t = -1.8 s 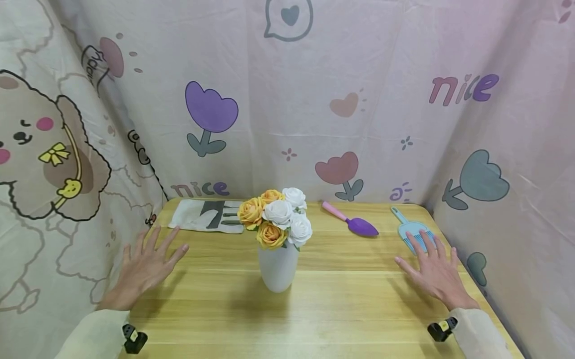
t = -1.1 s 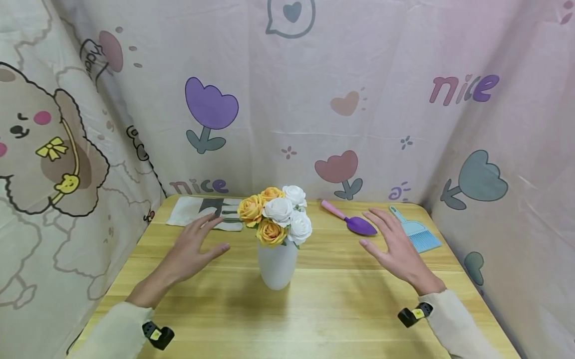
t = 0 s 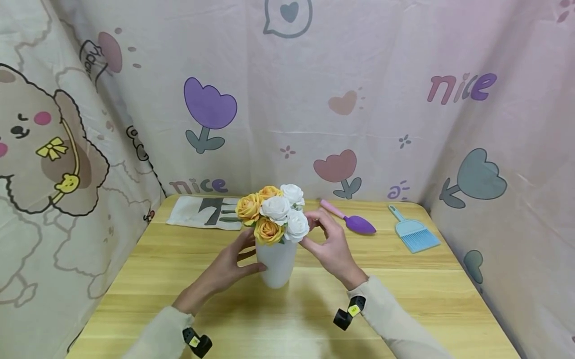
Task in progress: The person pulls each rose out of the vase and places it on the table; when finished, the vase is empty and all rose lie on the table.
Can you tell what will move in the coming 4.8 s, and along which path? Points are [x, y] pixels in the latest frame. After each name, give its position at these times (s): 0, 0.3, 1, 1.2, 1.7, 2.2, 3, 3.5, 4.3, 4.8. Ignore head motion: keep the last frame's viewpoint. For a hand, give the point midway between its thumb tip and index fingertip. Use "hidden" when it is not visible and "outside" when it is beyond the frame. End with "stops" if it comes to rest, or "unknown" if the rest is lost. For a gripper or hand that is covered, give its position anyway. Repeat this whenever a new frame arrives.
white rose: [297, 225] [298, 221] [315, 183] [314, 184] [329, 164] [425, 125] [408, 213] [390, 250] [387, 253] [391, 250]
right hand: [292, 229] [293, 225] [309, 187] [303, 192] [306, 187] [403, 135] [402, 219] [389, 260] [388, 259] [370, 226]

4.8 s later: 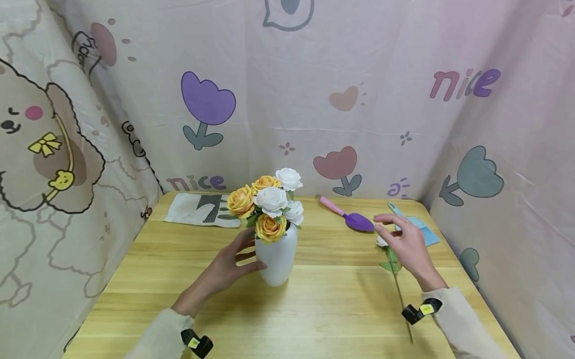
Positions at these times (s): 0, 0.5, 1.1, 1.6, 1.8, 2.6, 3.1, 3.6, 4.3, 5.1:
white rose: [288, 179] [288, 179] [284, 177] [307, 149] [333, 135] [399, 179] [378, 240] [362, 254] [371, 250] [371, 250]
right hand: [371, 225] [303, 205] [280, 198] [300, 163] [324, 144] [388, 181] [369, 239] [353, 259] [351, 235] [283, 219]

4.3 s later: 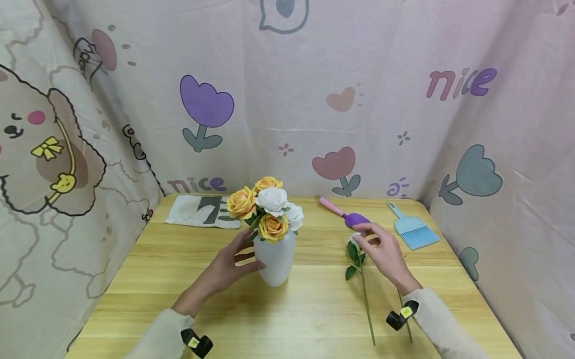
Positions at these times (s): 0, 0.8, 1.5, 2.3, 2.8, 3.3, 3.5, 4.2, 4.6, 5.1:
white rose: [294, 216] [292, 213] [294, 193] [321, 166] [313, 165] [355, 135] [382, 125] [320, 221] [321, 247] [323, 247]
right hand: [350, 235] [281, 219] [289, 194] [320, 178] [301, 181] [343, 146] [365, 135] [317, 231] [317, 256] [319, 247]

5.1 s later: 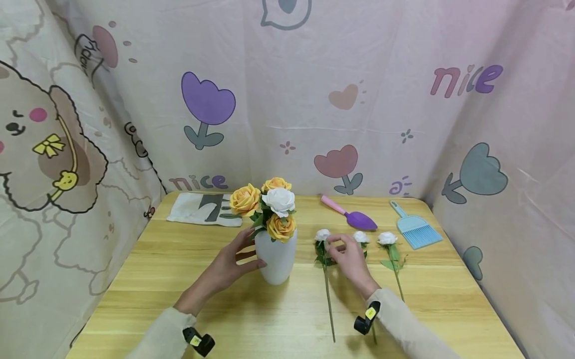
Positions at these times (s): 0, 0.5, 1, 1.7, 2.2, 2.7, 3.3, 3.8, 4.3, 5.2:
yellow rose: [245, 199] [245, 199] [245, 199] [245, 199] [275, 203] [269, 185] [247, 147] [200, 122] [234, 208] [256, 246]
white vase: [276, 258] [276, 258] [278, 257] [293, 257] stops
left hand: [255, 246] [256, 246] [260, 246] [270, 233] [273, 217] [268, 198] [244, 161] [197, 142] [224, 220] [245, 254]
right hand: [321, 246] [298, 224] [279, 234] [294, 235] stops

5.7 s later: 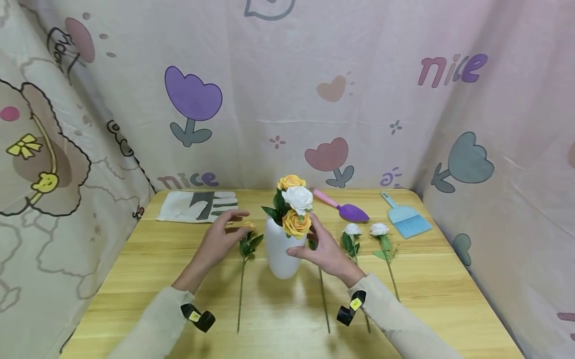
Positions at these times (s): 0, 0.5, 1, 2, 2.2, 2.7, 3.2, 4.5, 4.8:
white rose: [298, 198] [298, 198] [303, 195] [254, 151] [254, 152] [188, 115] [193, 197] [209, 246] [208, 246]
left hand: [242, 222] [272, 234] [285, 237] [260, 175] [256, 173] [196, 149] [190, 214] [206, 241] [242, 222]

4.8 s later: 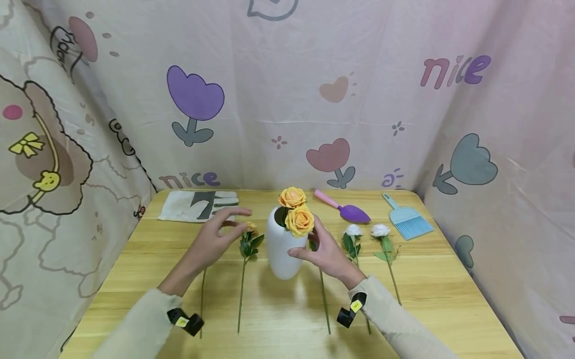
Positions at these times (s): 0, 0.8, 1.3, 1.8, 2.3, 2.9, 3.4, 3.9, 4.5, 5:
yellow rose: [293, 197] [287, 176] [267, 148] [254, 145] [174, 106] [163, 198] [175, 245] stops
left hand: [243, 222] [286, 195] [276, 166] [262, 164] [193, 128] [157, 212] [168, 254] [164, 251] [195, 232] [276, 244]

